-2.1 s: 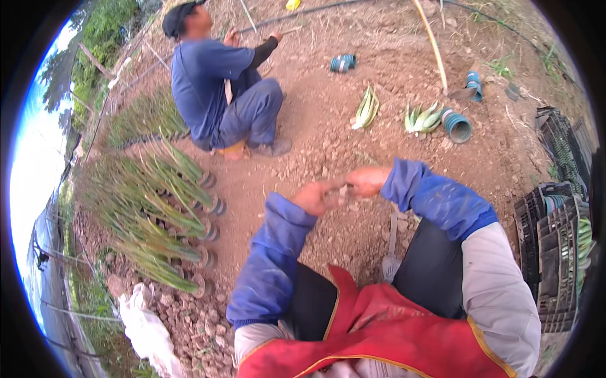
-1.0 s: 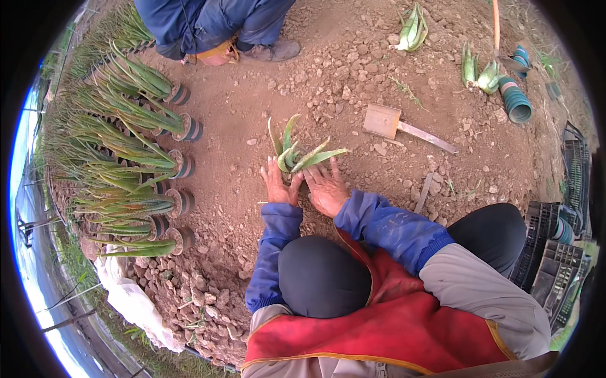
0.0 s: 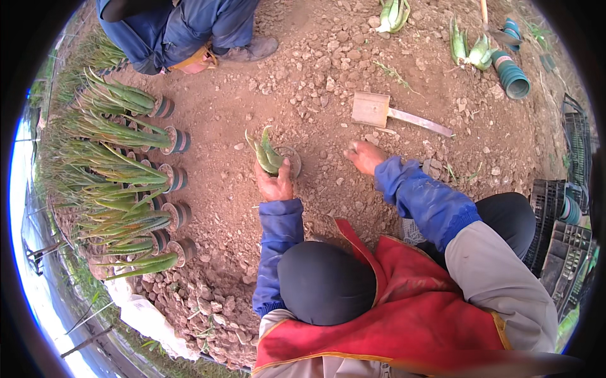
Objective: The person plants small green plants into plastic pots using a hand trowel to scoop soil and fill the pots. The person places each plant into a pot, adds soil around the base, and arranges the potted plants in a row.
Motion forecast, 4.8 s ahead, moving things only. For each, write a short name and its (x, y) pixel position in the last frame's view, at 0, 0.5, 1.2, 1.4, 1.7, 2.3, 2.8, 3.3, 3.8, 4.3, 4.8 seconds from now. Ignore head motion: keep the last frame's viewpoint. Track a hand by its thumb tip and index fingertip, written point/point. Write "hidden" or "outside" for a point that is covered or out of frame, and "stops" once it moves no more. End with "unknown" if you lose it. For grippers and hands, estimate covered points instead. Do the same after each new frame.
small aloe plant in a soil-filled pot: (277, 160) (274, 159) (278, 162) (285, 161) (285, 160) (285, 162) (221, 147) (181, 109) (178, 109) (172, 106) (172, 106)
left hand: (286, 161)/(267, 151) (289, 159)/(270, 151) (292, 168)/(258, 159) (270, 176)/(261, 165) (268, 167)/(273, 158) (273, 167)/(275, 154) (214, 163)/(215, 155) (180, 123)/(178, 119) (177, 123)/(174, 123) (216, 167)/(219, 163) (212, 231)/(215, 221)
right hand: (345, 154)/(352, 154) (302, 175)/(289, 153) (319, 170)/(315, 141) (345, 162)/(345, 147) (351, 158)/(349, 152) (359, 158)/(359, 154) (299, 126)/(296, 109) (287, 135)/(282, 116) (286, 135)/(281, 116) (284, 135)/(279, 117) (365, 92)/(364, 81)

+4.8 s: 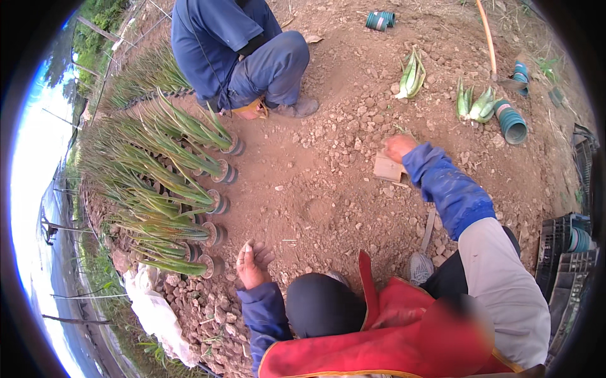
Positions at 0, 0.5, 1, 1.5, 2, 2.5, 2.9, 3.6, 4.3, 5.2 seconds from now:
square-bladed hand trowel: (397, 170) (397, 170) (397, 170) (398, 167) (350, 180) (377, 198) (291, 222) (268, 215) (303, 157) (313, 159)
left hand: (246, 248)/(250, 242) (227, 282)/(231, 267) (435, 333)/(443, 316) (434, 331)/(439, 314) (425, 342)/(435, 320) (408, 346)/(418, 326) (393, 344)/(400, 323) (377, 343)/(383, 325) (382, 331)/(389, 314) (385, 333)/(388, 314)
right hand: (384, 153)/(385, 143) (455, 141)/(455, 137) (435, 166)/(439, 159) (430, 173)/(431, 166) (366, 206)/(374, 206) (367, 223)/(371, 229) (311, 243)/(318, 238) (288, 238)/(296, 231) (312, 186)/(319, 184) (337, 184)/(342, 178)

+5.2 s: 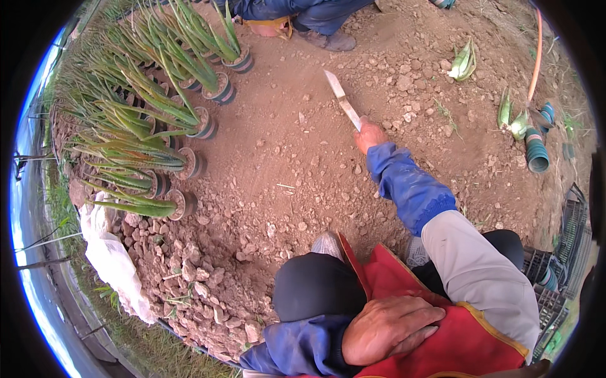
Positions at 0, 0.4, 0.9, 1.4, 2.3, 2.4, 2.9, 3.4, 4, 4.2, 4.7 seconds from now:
square-bladed hand trowel: (342, 98) (296, 200) (291, 146) (312, 155) (235, 212) (232, 207) (254, 234) (299, 210) (340, 173) (432, 165) (467, 184)
left hand: (432, 332)/(442, 313) (447, 336)/(456, 319) (436, 330)/(445, 313) (440, 336)/(440, 326) (411, 344)/(423, 332) (410, 344)/(421, 332) (414, 353)/(424, 339) (418, 357)/(429, 340) (421, 334)/(427, 321) (427, 323)/(431, 308) (423, 290)/(425, 276)
right hand: (357, 135)/(363, 130) (332, 211)/(333, 200) (322, 167)/(324, 158) (340, 184)/(343, 172) (274, 224)/(271, 213) (269, 221)/(267, 211) (299, 247)/(296, 232) (326, 225)/(333, 214) (367, 190)/(372, 180) (444, 175)/(451, 166) (474, 203)/(476, 200)

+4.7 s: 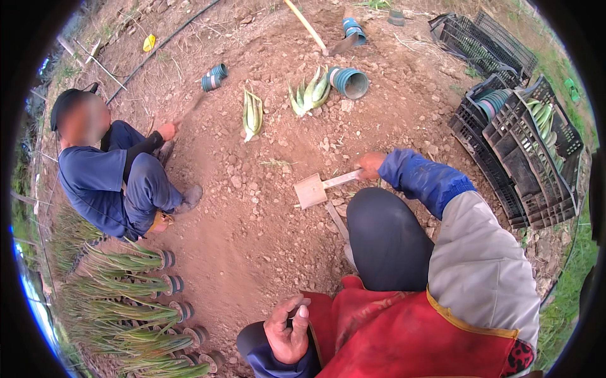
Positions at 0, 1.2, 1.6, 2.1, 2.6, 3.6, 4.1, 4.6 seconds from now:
square-bladed hand trowel: (323, 185) (323, 186) (323, 186) (323, 186) (323, 184) (323, 181) (292, 201) (285, 249)
teal plastic pot: (354, 85) (355, 88) (356, 80) (315, 164) (301, 247) (210, 342) (245, 315) (245, 290)
left hand: (302, 309)/(300, 298) (311, 281)/(307, 273) (314, 287)/(310, 279) (332, 293)/(322, 278) (325, 291)/(310, 272) (220, 360)/(220, 359) (252, 327)/(251, 329) (255, 296)/(253, 297)
right hand: (358, 176)/(361, 171) (364, 76)/(358, 70) (363, 69)/(367, 67) (314, 147)/(311, 141) (300, 230)/(296, 223) (343, 177)/(342, 169) (310, 215)/(311, 205) (300, 261)/(306, 254)

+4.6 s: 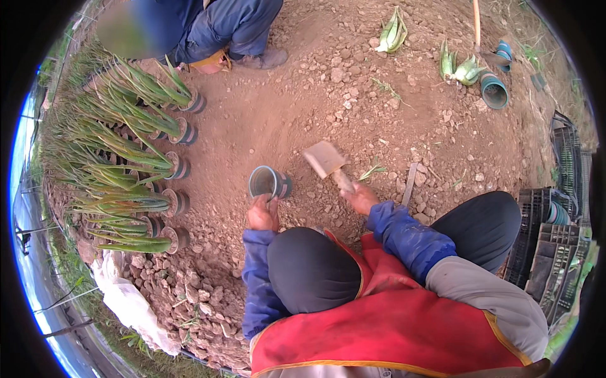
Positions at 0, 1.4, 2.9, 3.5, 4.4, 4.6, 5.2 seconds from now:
square-bladed hand trowel: (334, 169) (317, 106) (398, 126) stops
teal plastic pot: (269, 184) (294, 155) (288, 152) (303, 149) stops
long-leaved aloe seedling: (467, 71) (467, 71) (467, 71) (466, 70) (511, 52) (526, 52) (285, 188)
left hand: (276, 197)/(272, 196) (301, 172)/(297, 169) (276, 164)/(267, 157) (335, 150)/(325, 128) (379, 195)/(375, 180) (389, 192)/(383, 167) (285, 218)/(273, 103)
right hand: (341, 191)/(347, 187) (319, 129)/(327, 128) (418, 133)/(422, 128) (453, 70)/(471, 78) (509, 69)/(503, 58) (523, 76)/(510, 56) (342, 168)/(296, 167)

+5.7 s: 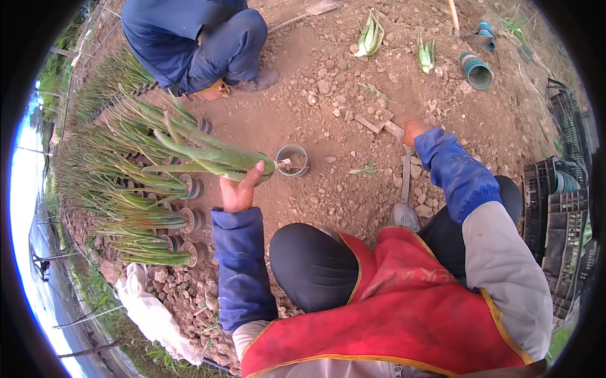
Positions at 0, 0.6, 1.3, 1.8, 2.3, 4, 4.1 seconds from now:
square-bladed hand trowel: (385, 124) (385, 126) (376, 170) (352, 143) (347, 139) (369, 128) (371, 126)
long-leaved aloe seedling: (220, 157) (277, 140) (277, 144) (282, 142) (275, 139) (284, 148) (286, 146)
left hand: (261, 165)/(249, 155) (296, 155)/(286, 143) (295, 160)/(285, 148) (300, 161)/(290, 147) (293, 163)/(286, 150) (302, 165)/(285, 140) (303, 166)/(287, 141)
right hand: (398, 140)/(403, 130) (407, 145)/(412, 138) (388, 195)/(396, 197) (352, 176)/(355, 175) (359, 167)/(364, 161) (370, 156)/(377, 158) (370, 151)/(377, 153)

